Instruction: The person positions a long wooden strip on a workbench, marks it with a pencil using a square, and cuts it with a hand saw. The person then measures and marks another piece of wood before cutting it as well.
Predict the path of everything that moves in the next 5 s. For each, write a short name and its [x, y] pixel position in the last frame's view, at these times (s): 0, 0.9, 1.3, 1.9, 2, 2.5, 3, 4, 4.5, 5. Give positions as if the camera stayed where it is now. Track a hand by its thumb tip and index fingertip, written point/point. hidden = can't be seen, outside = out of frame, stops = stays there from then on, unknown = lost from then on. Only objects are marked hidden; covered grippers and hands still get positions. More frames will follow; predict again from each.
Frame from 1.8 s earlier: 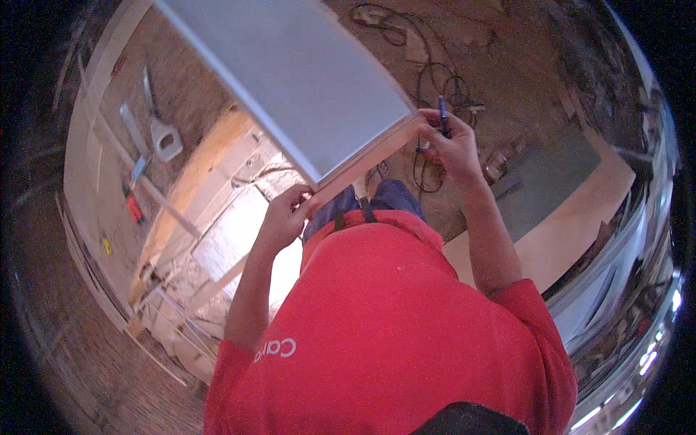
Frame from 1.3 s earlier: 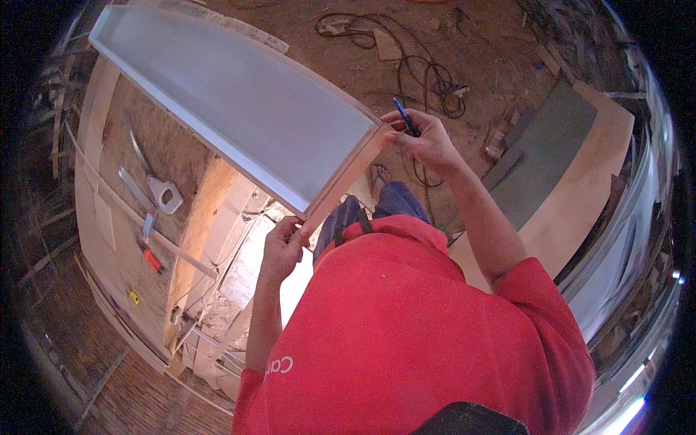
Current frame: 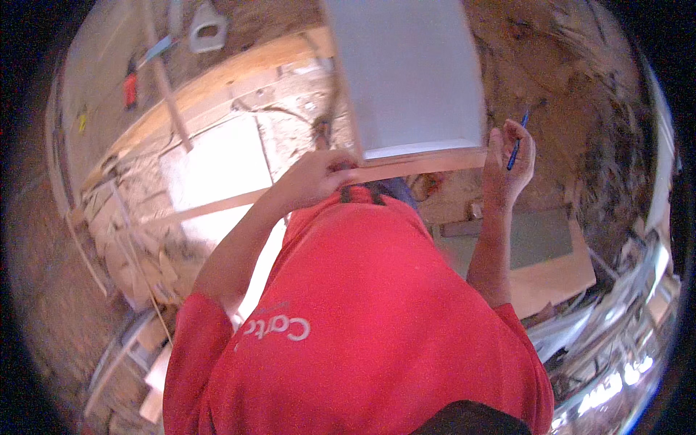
long thin wooden strip: [261, 197] [250, 195] [248, 191] [255, 188] [265, 185] [355, 150] [313, 168] [313, 157] [302, 162] [296, 164]
blue marking pen: [518, 140] [497, 158] [500, 169] [502, 163] [504, 162] [489, 147] [496, 146] [500, 143] [440, 187] [348, 162]
left hand: [353, 175]/[350, 167] [343, 165]/[337, 167] [345, 167]/[339, 169] [358, 148]/[338, 137] [375, 150]/[361, 122] [368, 157]/[384, 134] [371, 157]/[388, 137] [388, 141]/[434, 134] [395, 144]/[418, 124] [393, 141]/[440, 132]
right hand: [493, 131]/[503, 123] [483, 146]/[484, 143] [481, 152]/[480, 150] [483, 147]/[481, 146] [483, 146]/[481, 145] [472, 135]/[471, 133] [473, 136]/[473, 132] [482, 138]/[481, 138] [422, 193]/[448, 172] [343, 164]/[347, 153]

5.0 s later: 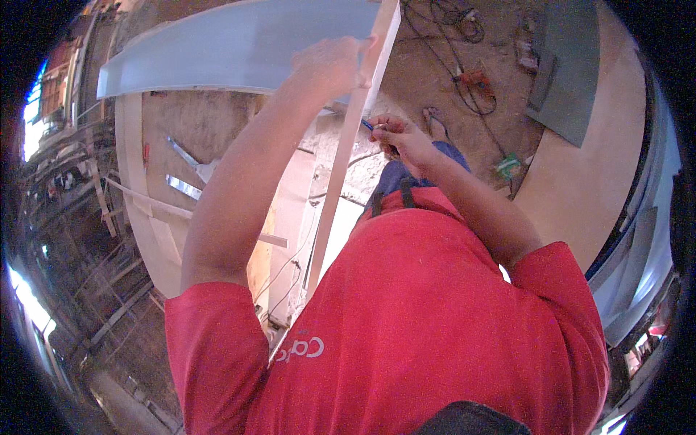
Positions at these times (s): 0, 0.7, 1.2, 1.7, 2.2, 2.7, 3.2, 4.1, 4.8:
long thin wooden strip: [340, 169] [341, 170] [342, 170] [347, 160] [332, 219] [281, 256] [297, 314] [250, 332] [230, 286]
blue marking pen: [375, 130] [375, 129] [410, 114] [397, 11] [408, 13] outside [203, 143] [231, 214] [221, 166]
metal try square: [186, 188] [186, 188] [186, 188] [186, 188] [186, 188] [186, 188] [186, 188] [186, 188] [204, 168]
left hand: [364, 82]/[372, 40] [365, 84]/[374, 39] [368, 82]/[373, 43] [362, 78]/[359, 45] [352, 211]/[332, 203] [298, 252]/[286, 246] [296, 314]/[307, 316] [252, 324]/[249, 321] [234, 285]/[231, 284]
right hand: [373, 135]/[368, 128] [380, 132]/[375, 132] [413, 120]/[405, 120] [376, 23]/[396, 2] [386, 22]/[399, 2] [231, 32]/outside [208, 181]/[205, 142] [223, 221]/[229, 213] [216, 183]/[230, 157]

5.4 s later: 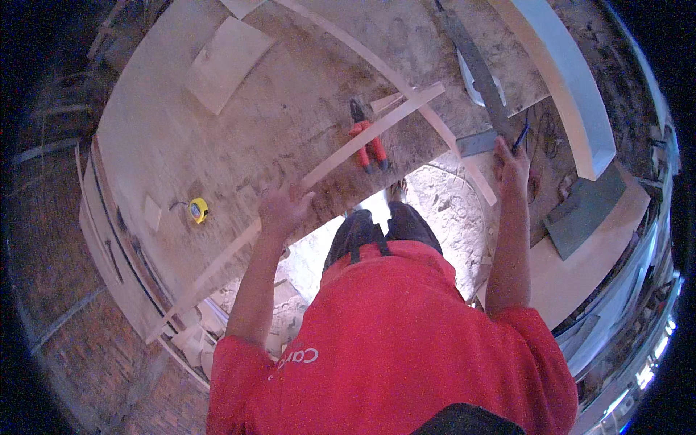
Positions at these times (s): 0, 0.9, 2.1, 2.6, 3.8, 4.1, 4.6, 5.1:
blue marking pen: [521, 136] [370, 160] [374, 160] [394, 157] [366, 151] [390, 140] [384, 135] [528, 115]
metal try square: [488, 96] [330, 136] [336, 131] [335, 127] [338, 126] [338, 125] [339, 125] [491, 82]
left hand: [308, 194]/[294, 178] [345, 186]/[330, 152] [352, 182]/[339, 151] [353, 183]/[339, 152] [352, 181]/[339, 149] [351, 181]/[337, 150] [354, 189]/[336, 150] [348, 182]/[317, 148]
right hand: [492, 138]/[492, 136] [349, 171]/[347, 173] [357, 162]/[360, 170] [389, 168]/[390, 175] [374, 158]/[372, 151] [396, 165]/[391, 152] [369, 153]/[376, 143] [514, 124]/[515, 118]

